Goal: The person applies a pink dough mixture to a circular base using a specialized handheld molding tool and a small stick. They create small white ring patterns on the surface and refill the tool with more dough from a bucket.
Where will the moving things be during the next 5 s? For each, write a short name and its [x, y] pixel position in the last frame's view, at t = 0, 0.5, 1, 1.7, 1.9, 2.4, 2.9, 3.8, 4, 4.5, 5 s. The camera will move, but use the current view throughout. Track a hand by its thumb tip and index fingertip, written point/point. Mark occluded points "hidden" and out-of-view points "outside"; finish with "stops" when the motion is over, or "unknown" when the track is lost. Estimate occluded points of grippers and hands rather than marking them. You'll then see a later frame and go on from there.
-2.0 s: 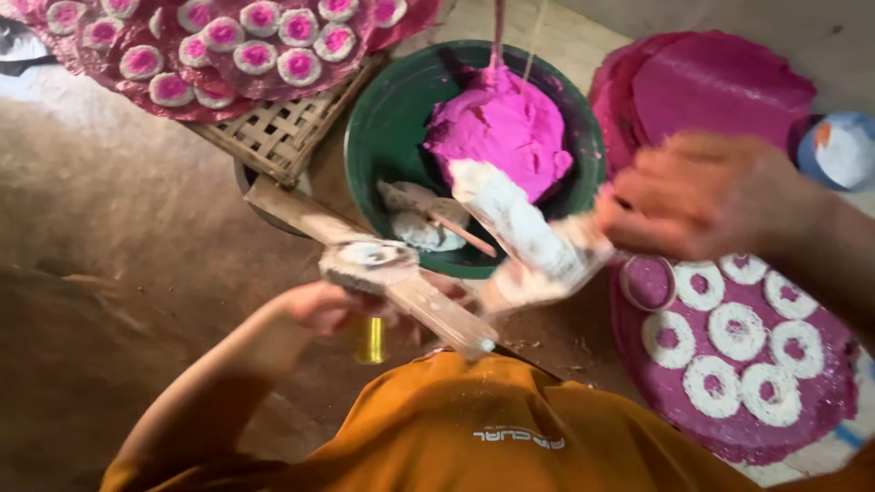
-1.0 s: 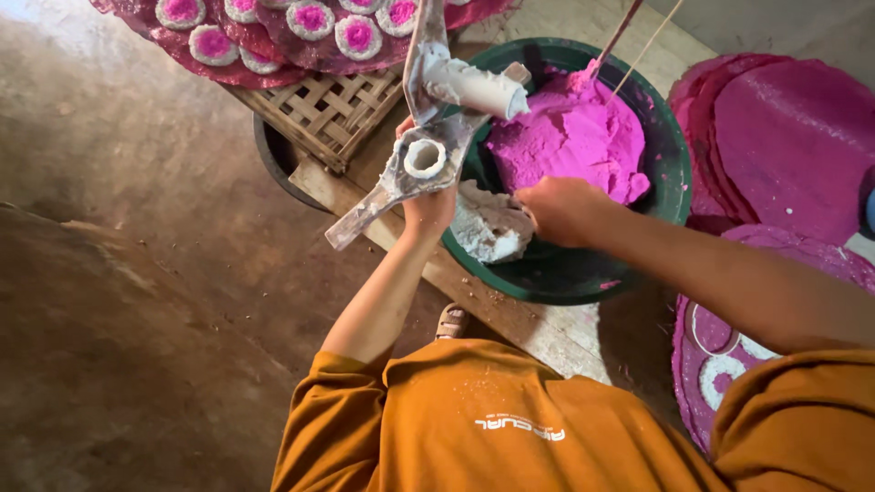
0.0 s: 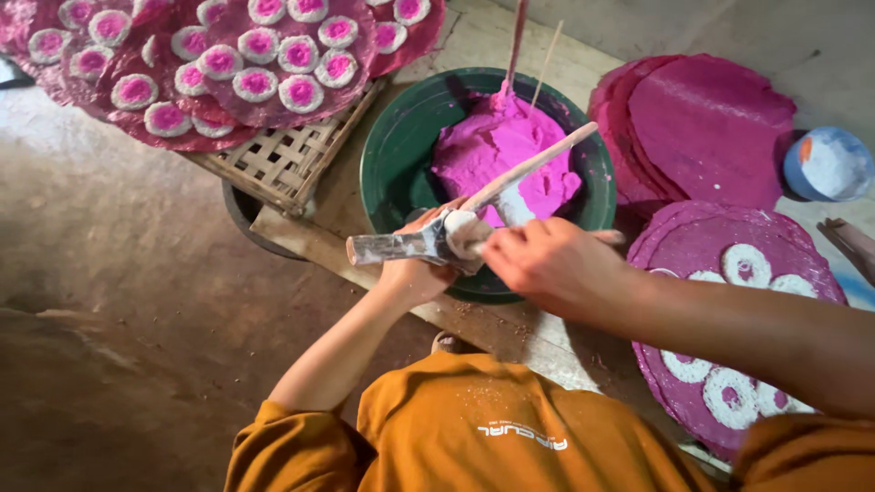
metal and wood white-dough press with brass nozzle: [454, 235] [434, 222] [432, 208] [384, 171] [406, 172] [384, 156] [692, 316] outside outside outside outside
short wooden white-dough spatula: [489, 243] [471, 237] [462, 220] [440, 232] [464, 190] [474, 265] [475, 234] stops
thin ring mold: [672, 307] [672, 307] [672, 307] [672, 307] [672, 307] [672, 307] [672, 307] [672, 307] [672, 307] [673, 288] [594, 321]
left hand: [480, 255]/[474, 204] [453, 235]/[438, 176] [451, 224]/[428, 160] [395, 186]/[378, 148] [418, 184]/[401, 148] [408, 191]/[400, 167] [600, 332]/[620, 297] [794, 254]/outside [780, 293]/[870, 198] [663, 264]/[663, 254] [590, 300]/[588, 294]
right hand: [517, 265]/[503, 243] [500, 250]/[496, 234] [496, 229]/[494, 219] [498, 266]/[483, 242] [491, 227]/[482, 210] [495, 245]/[490, 197] [780, 370]/[837, 283] outside/[820, 401] outside/[819, 402] outside outside

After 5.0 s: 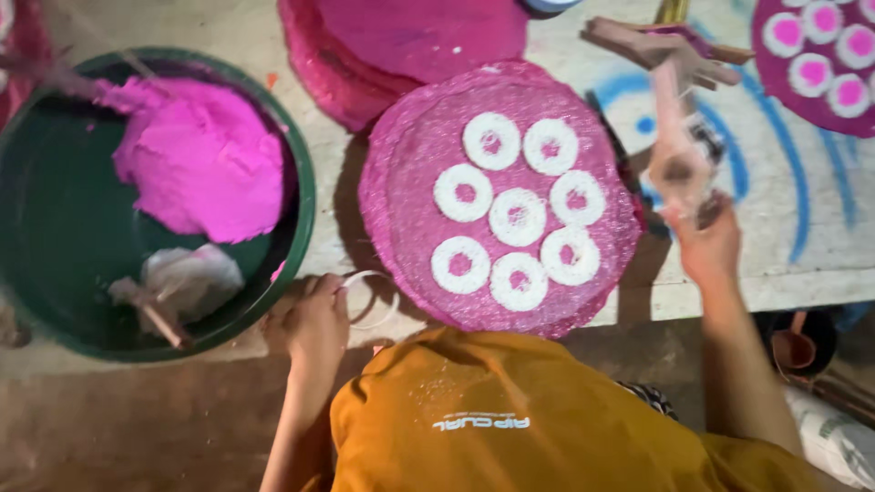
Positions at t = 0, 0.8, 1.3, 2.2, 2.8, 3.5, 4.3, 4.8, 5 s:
metal and wood white-dough press with brass nozzle: [681, 167] [635, 172] stops
wooden pink-dough press with brass nozzle: [663, 44] [663, 44] outside [456, 119] [483, 97] [499, 88] [386, 302] outside outside
thin ring mold: [368, 299] [356, 262] [352, 276] stops
left hand: [343, 288]/[342, 282] [352, 284]/[342, 267] [401, 146]/[382, 108] [347, 46]/[362, 74] [385, 4]/[400, 36] [436, 50]/[447, 67] [376, 243]/[364, 181] outside/[185, 482] [87, 485]/[114, 457]
right hand: [664, 209]/[700, 195] [676, 62]/[721, 2] [680, 25]/[651, 62] [485, 138]/[499, 151] [516, 109]/[530, 119] [536, 102]/[538, 127] [443, 315]/[435, 271] outside outside

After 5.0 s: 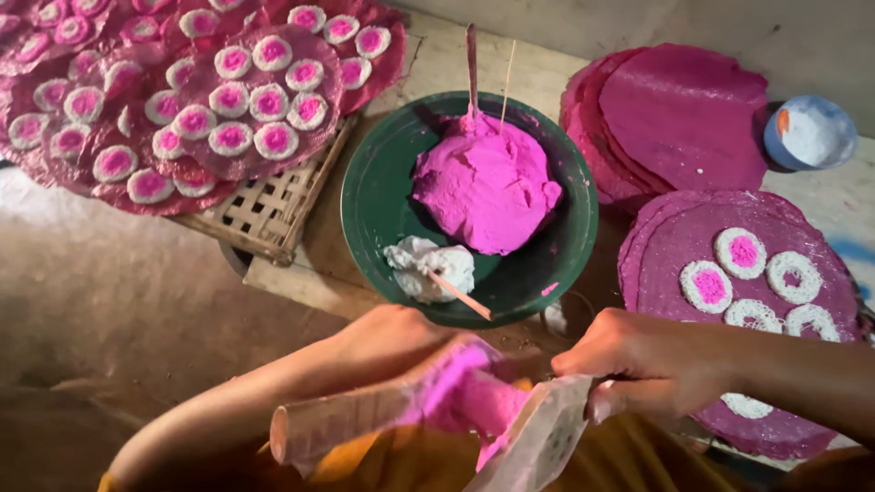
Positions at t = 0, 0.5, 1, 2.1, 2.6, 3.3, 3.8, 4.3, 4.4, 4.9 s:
wooden pink-dough press with brass nozzle: [485, 403] [371, 233] [298, 281] [232, 82] [276, 224] [297, 247] [302, 251] [297, 241] [294, 230] [388, 218]
long wooden pink-dough spatula: [472, 71] [472, 71] [472, 71] [472, 71] [472, 71] [591, 170] [490, 175] [472, 259] [500, 249] [581, 191]
thin bamboo stick: [507, 82] [507, 82] [507, 82] [507, 82] [551, 186] [551, 177] stops
green plastic basin of dough: [469, 208] [469, 208] [448, 205] [417, 217] stops
left hand: [458, 365]/[470, 355] [360, 298]/[408, 280] [334, 317]/[331, 294] [280, 120]/[269, 100] [319, 257]/[317, 246] [329, 261]/[315, 251] [338, 268]/[332, 263] [332, 253]/[317, 238] [324, 245]/[295, 219] [400, 226]/[397, 171]
right hand: [594, 419]/[593, 397] [473, 187]/[459, 170] [484, 95]/[503, 67] [542, 287]/[553, 255] [558, 165]/[547, 173] [538, 216]/[551, 215] [452, 207]/[451, 207] [427, 282]/[424, 275] [458, 280]/[436, 278] [543, 215]/[515, 199]

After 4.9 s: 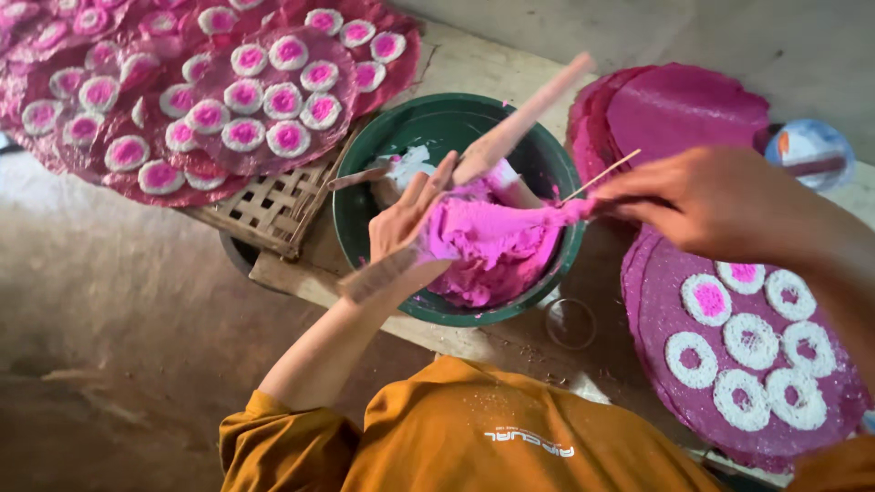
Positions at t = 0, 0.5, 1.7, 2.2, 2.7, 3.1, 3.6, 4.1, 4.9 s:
wooden pink-dough press with brass nozzle: [444, 212] [425, 193] [500, 204] [458, 207] [460, 212] [482, 222] [491, 206] [464, 192] [446, 160]
long wooden pink-dough spatula: [643, 195] [632, 220] [617, 213] [636, 225] [633, 249] [588, 262] [585, 246] [635, 208] [518, 255]
left hand: [456, 221]/[457, 164] [460, 218]/[451, 179] [494, 208]/[488, 151] [477, 239]/[468, 187] [477, 229]/[462, 175] [486, 245]/[479, 179] [496, 234]/[497, 186] [477, 212]/[470, 159] [462, 176]/[428, 119]
right hand: [620, 219]/[589, 201] [617, 240]/[604, 205] [564, 229]/[571, 232] [620, 242]/[586, 226] [591, 261]/[585, 247] [534, 260]/[530, 245] [523, 231]/[522, 216] [572, 227]/[564, 215] [535, 270]/[529, 243]

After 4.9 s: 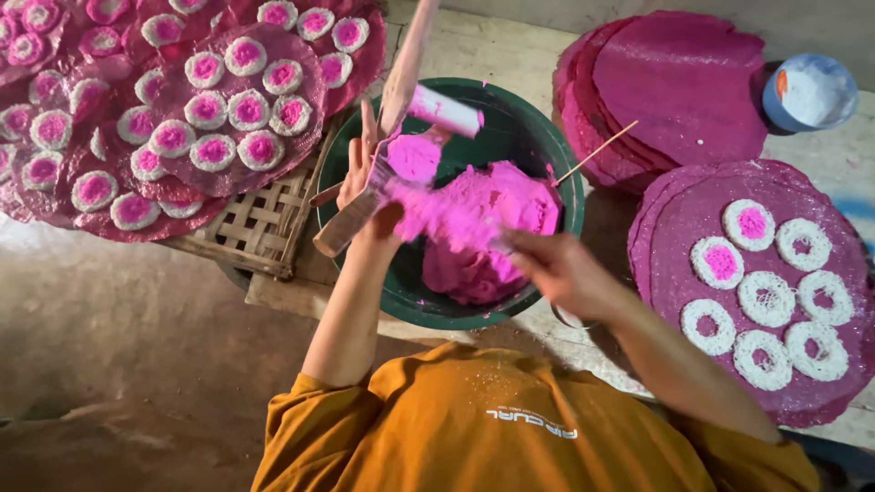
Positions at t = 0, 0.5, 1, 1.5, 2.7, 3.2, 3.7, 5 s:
wooden pink-dough press with brass nozzle: [406, 153] [401, 147] [647, 254] outside outside [859, 266] outside outside
long wooden pink-dough spatula: [499, 239] [506, 244] [587, 221] [726, 182] stops
left hand: [426, 167]/[379, 113] [421, 147]/[347, 92] [585, 318]/[614, 285] [849, 406]/[866, 373] [829, 177]/outside [727, 168]/[774, 159] [812, 188]/[851, 172] [793, 106]/[833, 113]
right hand: [517, 253]/[507, 226] [522, 257]/[510, 235] [683, 225]/[733, 143] outside outside outside/[864, 322] outside outside

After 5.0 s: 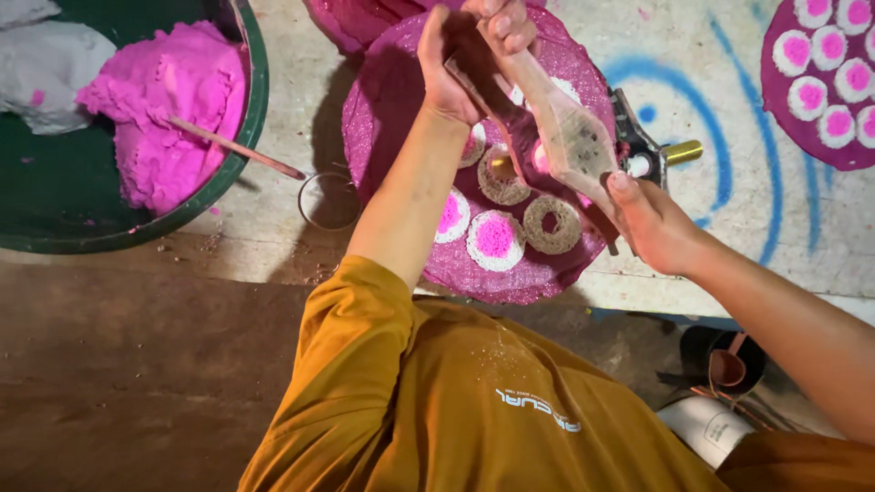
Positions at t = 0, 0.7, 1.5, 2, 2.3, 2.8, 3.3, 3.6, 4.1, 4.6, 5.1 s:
wooden pink-dough press with brass nozzle: [558, 148] [648, 183] [693, 137] [640, 151] [640, 118] [585, 93] [590, 2] outside outside stops
left hand: [438, 12]/[482, 21] [535, 43]/[575, 42] outside/[623, 6] [554, 17]/[574, 40] outside/[571, 11] outside outside [407, 133]/[413, 122] [404, 190]/[390, 151] [407, 180]/[412, 142] [422, 208]/[431, 164]
right hand: [621, 172]/[601, 219] [724, 210]/[664, 247] [759, 176]/[688, 213] [683, 185]/[649, 227] [684, 148]/[639, 184] [630, 124]/[613, 145] [641, 53]/[613, 79] outside [571, 30]/[582, 1] [592, 145]/[613, 137] [598, 120]/[617, 108]

